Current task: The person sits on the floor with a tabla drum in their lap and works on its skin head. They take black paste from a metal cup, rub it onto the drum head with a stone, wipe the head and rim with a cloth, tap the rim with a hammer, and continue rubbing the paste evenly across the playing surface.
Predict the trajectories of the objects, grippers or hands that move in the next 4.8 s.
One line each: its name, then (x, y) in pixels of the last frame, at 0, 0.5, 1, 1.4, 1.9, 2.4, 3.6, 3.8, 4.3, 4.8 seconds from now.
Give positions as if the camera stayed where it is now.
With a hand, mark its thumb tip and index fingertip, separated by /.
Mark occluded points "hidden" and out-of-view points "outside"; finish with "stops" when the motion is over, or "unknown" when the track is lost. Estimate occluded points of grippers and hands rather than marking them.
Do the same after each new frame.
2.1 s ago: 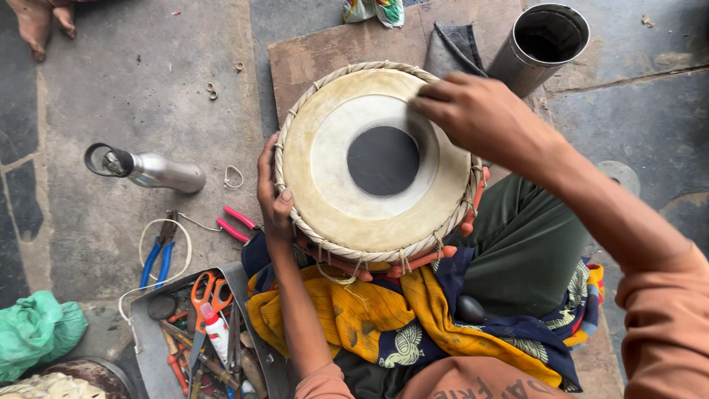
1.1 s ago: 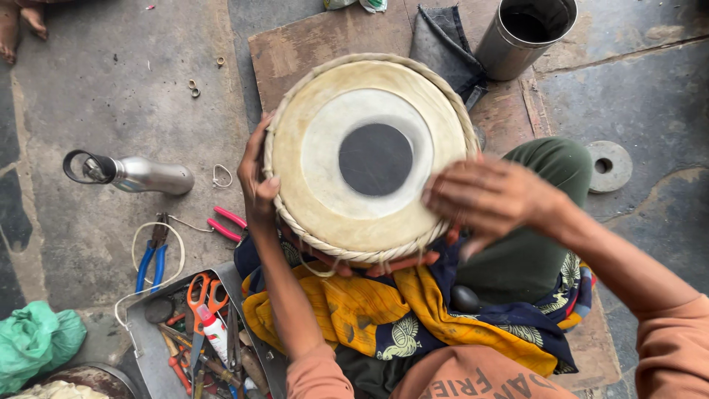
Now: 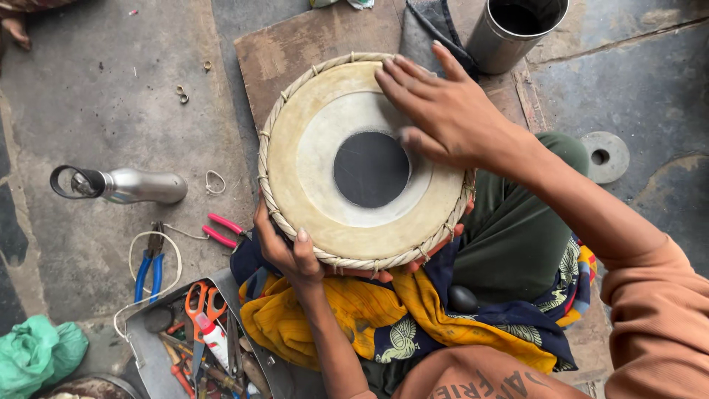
yellow and navy patterned cloth: (408, 313) (408, 313) (408, 313) (408, 313) (399, 302) (393, 314) (423, 301) (425, 303) (418, 311) (465, 313)
left hand: (303, 231)/(264, 187) (293, 234)/(254, 189) (290, 256)/(254, 210) (305, 279)/(274, 248) (333, 337)/(333, 340) (350, 344)/(334, 321) (394, 321)/(384, 305) (403, 321)/(401, 299) (343, 361)/(345, 325) (416, 351)/(405, 320)
right hand: (413, 147)/(397, 87) (453, 260)/(418, 173) (454, 150)/(430, 77) (632, 227)/(597, 155) (386, 359)/(358, 338) (382, 336)/(399, 328) (403, 321)/(410, 305) (419, 334)/(434, 327) (497, 335)/(490, 318) (492, 358)/(477, 310)

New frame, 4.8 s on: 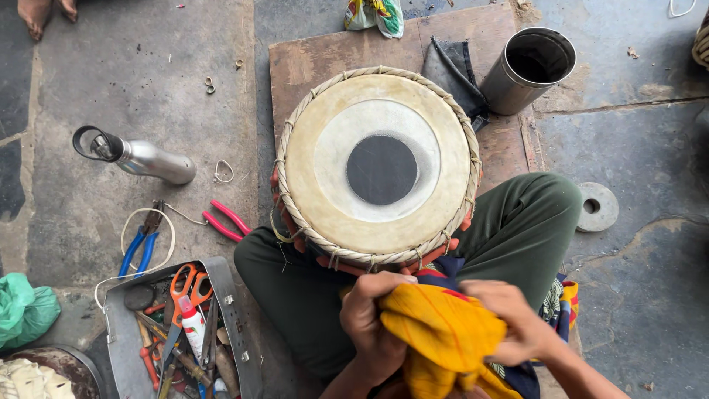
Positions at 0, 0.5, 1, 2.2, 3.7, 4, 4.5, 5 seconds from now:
tabla drum: (378, 165) (378, 165) (378, 165) (370, 161) (375, 150) (370, 158) stops
yellow and navy patterned cloth: (449, 330) (469, 337) (512, 237) (459, 169) (405, 205) (329, 206) (382, 199) (410, 253)
left hand: (411, 309)/(403, 286) (462, 319)/(458, 301) (342, 264)/(340, 249) (303, 223)/(262, 196) (266, 223)/(261, 198) (280, 227)/(248, 201) (274, 217)/(247, 204) (277, 214)/(252, 198)
right hand: (474, 354)/(466, 306) (475, 357)/(504, 294) (573, 181)/(597, 164) (367, 86)/(343, 62) (317, 242)/(307, 227) (249, 155)/(246, 139) (361, 106)/(362, 85) (377, 232)/(374, 207)

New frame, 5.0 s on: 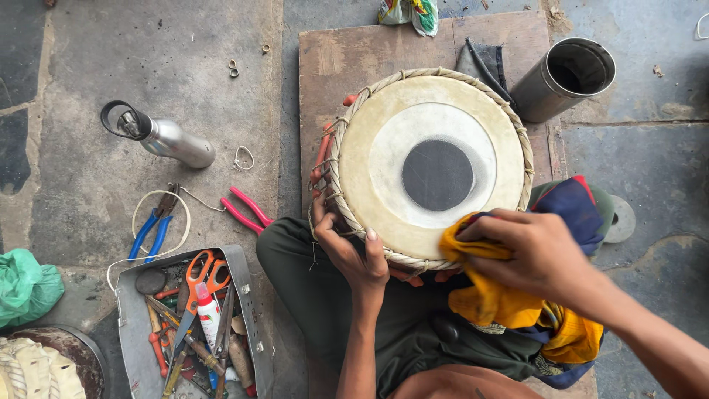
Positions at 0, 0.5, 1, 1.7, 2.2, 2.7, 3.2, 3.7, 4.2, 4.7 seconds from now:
tabla drum: (430, 168) (435, 176) (432, 166) (437, 167) (437, 176) (441, 161) stops
yellow and navy patterned cloth: (537, 290) (489, 256) (521, 253) (483, 243) (528, 273) (611, 348) (594, 341) (593, 331) (564, 315) (472, 309)
left hand: (373, 231)/(340, 211) (384, 238)/(346, 213) (380, 230)/(348, 219) (395, 241)/(346, 245) (386, 245)/(348, 242) (389, 243)/(356, 228) (395, 239)/(360, 221) (399, 233)/(364, 217) (369, 253)/(335, 248) (387, 313)/(379, 292)
right hand: (470, 256)/(468, 231) (380, 154)/(381, 140) (497, 145)/(505, 131) (380, 159)/(387, 144) (560, 181)/(572, 167) (639, 360)/(642, 347) (537, 351)/(530, 342) (557, 332)/(549, 323) (461, 313)/(465, 313) (502, 319)/(505, 275)

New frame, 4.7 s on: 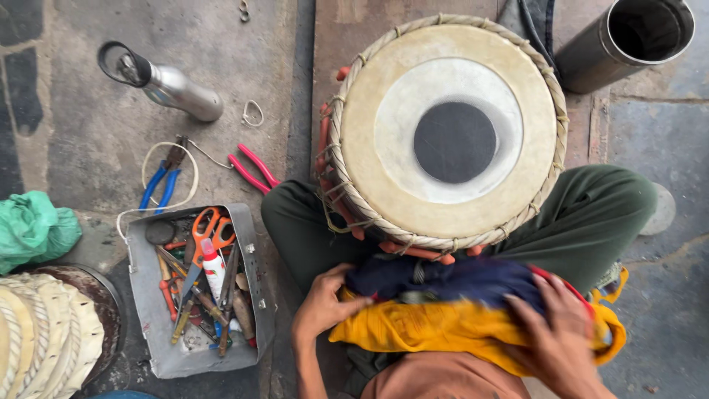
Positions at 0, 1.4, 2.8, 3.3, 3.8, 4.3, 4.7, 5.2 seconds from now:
yellow and navy patterned cloth: (460, 310) (505, 288) (505, 288) (505, 288) (484, 297) (469, 279) (491, 292) (497, 289)
smooth black stone: hidden hidden (449, 318) (476, 285) (478, 267) (500, 295) (502, 283) (479, 285)
left hand: (374, 299)/(368, 277) (473, 308)/(442, 237) (452, 315)/(450, 311) (485, 326)/(501, 285) (495, 305)/(496, 248) (539, 316)/(532, 294) (516, 292)/(515, 259) (497, 284)/(504, 269)
right hand: (492, 323)/(501, 279) (593, 120)/(598, 112) (474, 348)/(466, 305) (544, 299)/(533, 298) (544, 271)/(559, 273) (537, 300)/(555, 288) (577, 315)/(619, 282) (508, 305)/(520, 271)

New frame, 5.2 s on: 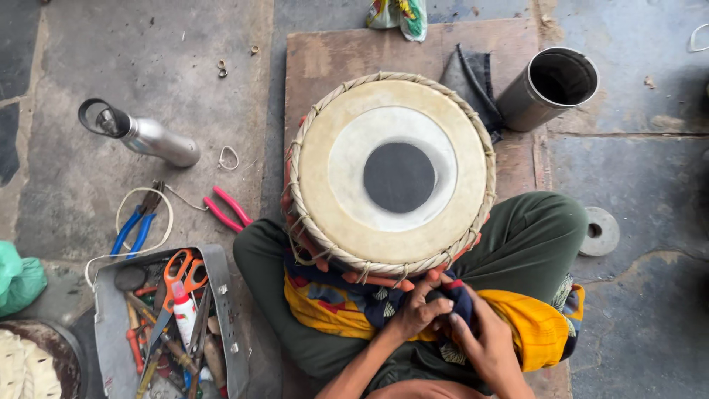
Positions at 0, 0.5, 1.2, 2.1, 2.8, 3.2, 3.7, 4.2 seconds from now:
yellow and navy patterned cloth: (454, 310) (458, 313) (448, 319) (423, 311) stops
smooth black stone: (445, 311) (440, 304) (451, 328) (465, 339) (438, 332) (400, 176) (356, 201) hidden
left hand: (451, 305)/(457, 290) (454, 307)/(459, 291) (466, 343)/(472, 319) (486, 357)/(463, 314) (444, 351)/(404, 294) (337, 254)/(315, 229) (322, 230)/(315, 204) (356, 230)/(361, 204)
right hand: (465, 325)/(473, 291) (562, 354)/(568, 336) (487, 321)/(502, 311) (546, 323)/(548, 300) (518, 292)/(474, 293) (392, 143)/(394, 164) (384, 133)/(381, 126) (363, 128)/(353, 100)

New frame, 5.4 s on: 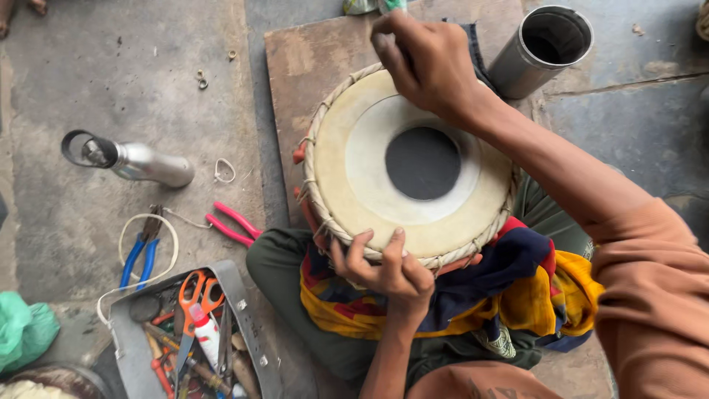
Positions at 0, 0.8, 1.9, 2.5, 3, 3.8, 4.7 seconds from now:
left hand: (409, 250)/(404, 229) (428, 244)/(431, 225) (426, 247)/(433, 234) (421, 234)/(415, 226) (425, 238)/(426, 220) (430, 246)/(434, 234) (420, 209)/(413, 199)
right hand: (382, 85)/(385, 82) (378, 157)/(380, 150) (387, 208)/(386, 202) (412, 214)/(412, 208) (420, 187)/(421, 181) (402, 184)/(404, 176) (576, 18)/(597, 13)

